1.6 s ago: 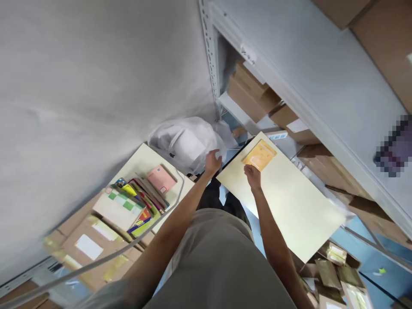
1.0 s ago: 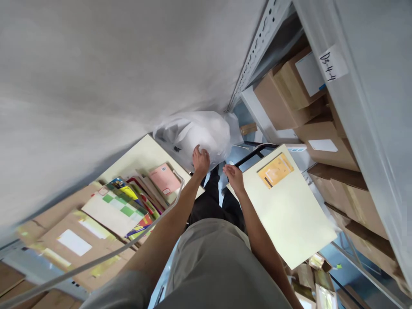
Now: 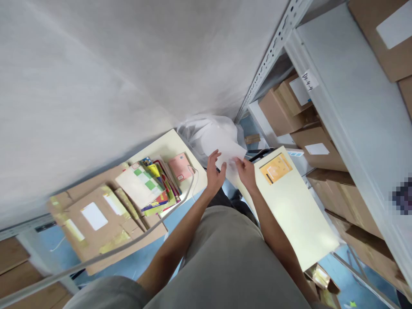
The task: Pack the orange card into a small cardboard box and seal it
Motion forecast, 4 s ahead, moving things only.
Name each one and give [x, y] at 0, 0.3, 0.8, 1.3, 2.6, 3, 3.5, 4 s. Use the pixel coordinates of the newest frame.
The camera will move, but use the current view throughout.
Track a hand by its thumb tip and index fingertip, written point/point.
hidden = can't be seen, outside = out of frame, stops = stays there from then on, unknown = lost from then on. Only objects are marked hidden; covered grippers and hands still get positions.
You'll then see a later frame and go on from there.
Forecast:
orange card: [276, 169] [276, 169] [276, 169] [276, 169] [276, 169] [276, 167] [297, 192] [294, 227]
white foam wrapping sheet: [225, 152] [249, 183] [283, 217] [297, 233] [291, 224] stops
left hand: [225, 162]/[222, 153] [246, 176]/[239, 159] [281, 210]/[276, 192] [271, 214]/[275, 200] [271, 190]/[273, 183] [265, 167]/[261, 167] [285, 194]/[283, 189] [283, 224]/[282, 223]
right hand: [235, 158]/[233, 161] [266, 182]/[260, 180] [309, 227]/[299, 221] [310, 245]/[302, 245] [273, 200]/[274, 193] [263, 183]/[264, 177] [291, 207]/[285, 202] [289, 240]/[286, 237]

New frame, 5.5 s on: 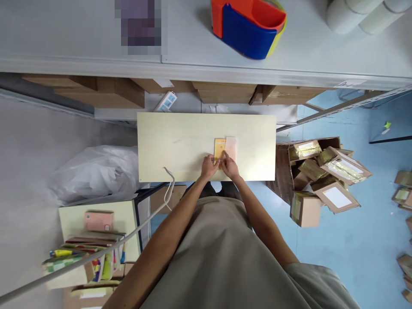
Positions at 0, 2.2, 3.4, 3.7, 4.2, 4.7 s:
orange card: [222, 149] [205, 157] [206, 150] [206, 150] [199, 151] [156, 135]
white foam wrapping sheet: [209, 152] [201, 155] [205, 152] [205, 152] [197, 153] [153, 136]
left hand: [218, 160]/[215, 158] [204, 167]/[207, 172] [207, 162]/[209, 162] [205, 164]/[207, 159] [188, 160]/[190, 154] [147, 146]/[149, 140]
right hand: [222, 161]/[223, 150] [201, 143]/[197, 139] [213, 158]/[217, 154] [210, 157]/[217, 155] [204, 156]/[210, 155] [164, 139]/[170, 136]

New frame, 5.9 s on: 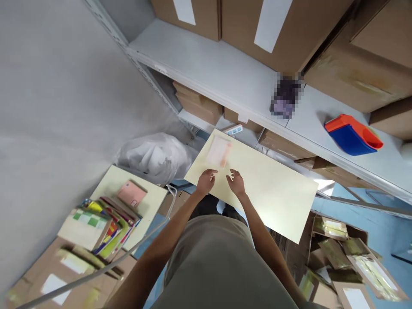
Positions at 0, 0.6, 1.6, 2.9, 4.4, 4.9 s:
small cardboard box: [58, 285] [58, 285] outside [90, 262] [273, 185] [279, 185]
left hand: [213, 177]/[219, 172] [181, 222]/[183, 209] [115, 296]/[93, 287] [20, 304]/[46, 272] [238, 176]/[240, 174] [247, 167]/[248, 168]
right hand: [228, 176]/[229, 170] [228, 194]/[226, 191] outside [169, 250]/[186, 218] [299, 201]/[293, 193] [296, 197]/[294, 186]

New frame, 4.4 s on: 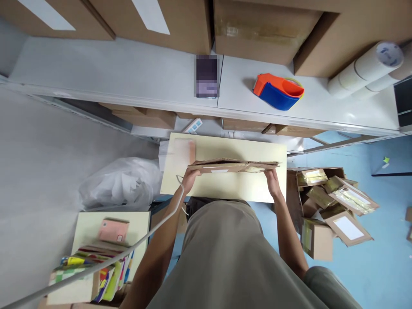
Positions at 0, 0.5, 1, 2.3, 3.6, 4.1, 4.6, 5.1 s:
small cardboard box: [233, 167] [235, 165] [238, 170] [235, 175] [235, 180] [235, 180] [235, 180] [219, 178]
orange and blue tape dispenser: [278, 92] [278, 92] [278, 92] [278, 92] [272, 90] [253, 136] [241, 167] [235, 182]
left hand: [200, 172]/[203, 168] [200, 160]/[206, 159] [213, 171]/[217, 164] [215, 174]/[214, 159] [242, 118]/[248, 114] [217, 158]/[217, 148] [209, 171]/[212, 169] [208, 176]/[211, 178]
right hand: [265, 170]/[260, 164] [261, 168]/[258, 158] [262, 175]/[261, 162] [257, 175]/[268, 157] [270, 99]/[284, 85] [253, 150]/[261, 135] [242, 180]/[243, 160] [230, 187]/[243, 179]

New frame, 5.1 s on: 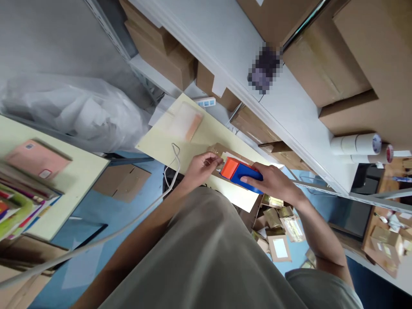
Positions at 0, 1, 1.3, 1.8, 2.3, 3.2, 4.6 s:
small cardboard box: [222, 165] [221, 166] [223, 167] [228, 166] [233, 172] [221, 166] [237, 182]
orange and blue tape dispenser: [243, 175] [232, 164] [233, 166] [245, 173] [242, 176] [255, 193] [303, 126]
left hand: [222, 157]/[219, 161] [205, 158]/[203, 147] [217, 168]/[221, 152] [215, 166]/[220, 154] [218, 158]/[215, 158] [205, 144]/[204, 145] [291, 144]/[301, 134]
right hand: [242, 178]/[250, 176] [226, 160]/[245, 171] [229, 163]/[246, 172] [242, 170]/[252, 178] [239, 173]/[245, 176] [252, 188]/[257, 196] [304, 134]/[309, 126]

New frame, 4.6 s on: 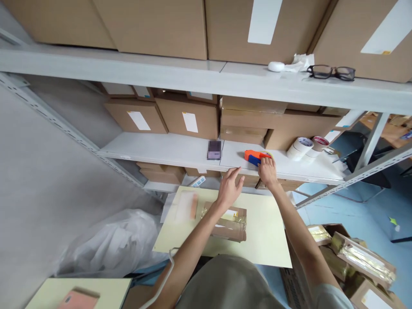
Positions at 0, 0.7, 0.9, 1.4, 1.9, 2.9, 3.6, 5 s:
orange card: [188, 206] [188, 206] [188, 206] [188, 206] [188, 206] [188, 206] [188, 206] [180, 208]
small cardboard box: [226, 222] [225, 218] [226, 207] [225, 220] [224, 204] [225, 208] [224, 208] [227, 217]
left hand: [242, 176]/[244, 167] [205, 217]/[206, 218] [204, 221]/[204, 220] [204, 226]/[206, 225] [202, 217]/[201, 209] [214, 226]/[215, 217] [212, 226]/[211, 223] [179, 216]/[181, 216]
right hand: [260, 162]/[259, 155] [245, 222]/[248, 224] [248, 224]/[250, 221] [248, 223]/[247, 227] [246, 217]/[244, 216] [238, 201]/[235, 195] [238, 204]/[238, 196] [184, 213]/[189, 212]

